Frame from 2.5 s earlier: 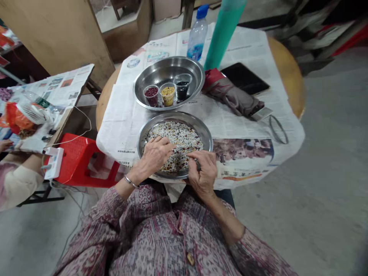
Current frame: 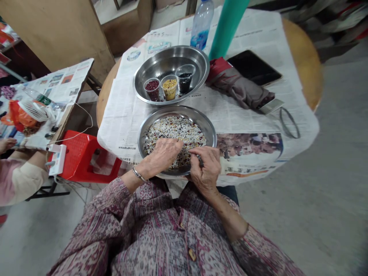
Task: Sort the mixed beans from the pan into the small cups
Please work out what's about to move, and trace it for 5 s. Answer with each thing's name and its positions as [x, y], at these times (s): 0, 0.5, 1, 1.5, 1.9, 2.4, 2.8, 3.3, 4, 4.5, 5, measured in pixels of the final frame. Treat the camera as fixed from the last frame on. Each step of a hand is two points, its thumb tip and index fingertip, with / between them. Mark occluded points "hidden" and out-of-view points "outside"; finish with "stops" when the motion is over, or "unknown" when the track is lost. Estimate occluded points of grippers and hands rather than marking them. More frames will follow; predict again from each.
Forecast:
mixed beans and white grains: [177, 136] [177, 136] [177, 136] [177, 136] [177, 136] [177, 136] [177, 136] [139, 146] [150, 147] stops
left hand: [173, 149]/[177, 151] [174, 149]/[179, 150] [164, 140]/[168, 142] [149, 80]/[149, 77] [152, 140]/[153, 140] [142, 144]/[149, 138] stops
right hand: [193, 155]/[188, 153] [194, 155]/[188, 153] [193, 155]/[188, 154] [192, 155]/[187, 154] [192, 155]/[188, 154] [188, 150]/[187, 147] [182, 147]/[179, 148] [157, 162]/[154, 162] [159, 142]/[157, 139] [177, 163]/[175, 164] [169, 146]/[165, 143]

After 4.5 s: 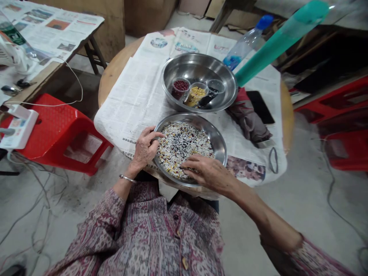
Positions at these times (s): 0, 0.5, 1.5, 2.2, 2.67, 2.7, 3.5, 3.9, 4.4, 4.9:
right hand: [186, 170]/[182, 170] [180, 150]/[175, 146] [188, 146]/[183, 145] [202, 140]/[197, 137] [191, 162]/[182, 162] [191, 166]/[183, 167] [169, 153]/[164, 151] [190, 131]/[183, 126] [182, 170]/[176, 170] [192, 164]/[189, 162]

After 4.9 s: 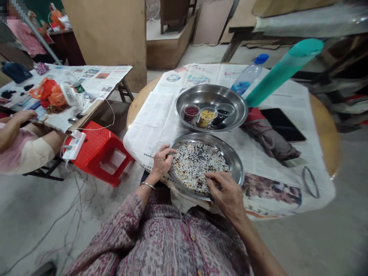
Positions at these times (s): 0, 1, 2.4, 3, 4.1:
right hand: [207, 177]/[204, 176] [215, 170]/[210, 163] [186, 153]/[187, 145] [217, 164]/[209, 159] [182, 172]/[179, 169]

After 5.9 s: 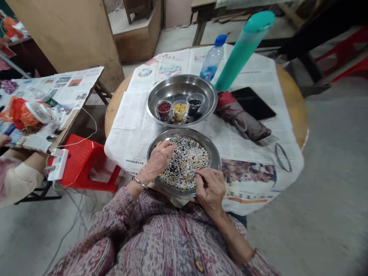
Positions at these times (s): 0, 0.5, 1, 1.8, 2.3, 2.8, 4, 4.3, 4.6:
left hand: [171, 151]/[177, 150] [173, 151]/[178, 155] [176, 152]/[176, 157] [174, 146]/[178, 148] [176, 155]/[180, 153] [174, 153]/[178, 152] [175, 162]/[178, 162] [177, 161]/[176, 162] [170, 152]/[172, 153]

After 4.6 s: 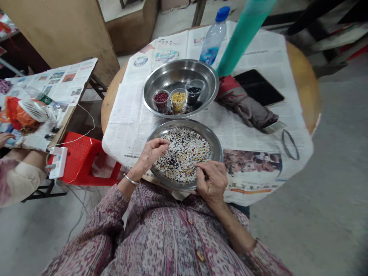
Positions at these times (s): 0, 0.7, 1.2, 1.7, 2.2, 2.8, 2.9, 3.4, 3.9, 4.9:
small handful of red beans: hidden hidden hidden hidden hidden [169, 155] [167, 157] [165, 153] [156, 100] hidden
left hand: [168, 145]/[170, 146] [171, 152]/[173, 152] [169, 153]/[172, 154] [164, 152]/[169, 152] [180, 162]/[180, 164] [180, 157]/[179, 160] [173, 148]/[174, 152] [167, 143]/[174, 141] [154, 100]/[159, 92] [188, 150]/[196, 150]

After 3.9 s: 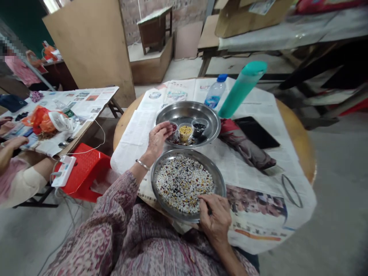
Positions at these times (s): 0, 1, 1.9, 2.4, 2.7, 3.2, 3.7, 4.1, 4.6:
left hand: [167, 130]/[172, 123] [194, 179]/[201, 180] [176, 188]/[179, 190] [171, 185]/[178, 180] [174, 183]/[179, 180] [178, 185]/[180, 185] [176, 185]/[180, 185] stops
right hand: [202, 200]/[198, 198] [204, 199]/[199, 198] [203, 202]/[198, 200] [201, 201]/[197, 200] [203, 196]/[202, 195] [207, 185]/[202, 179] [189, 187]/[187, 183] [186, 185]/[182, 181] [184, 183]/[184, 182]

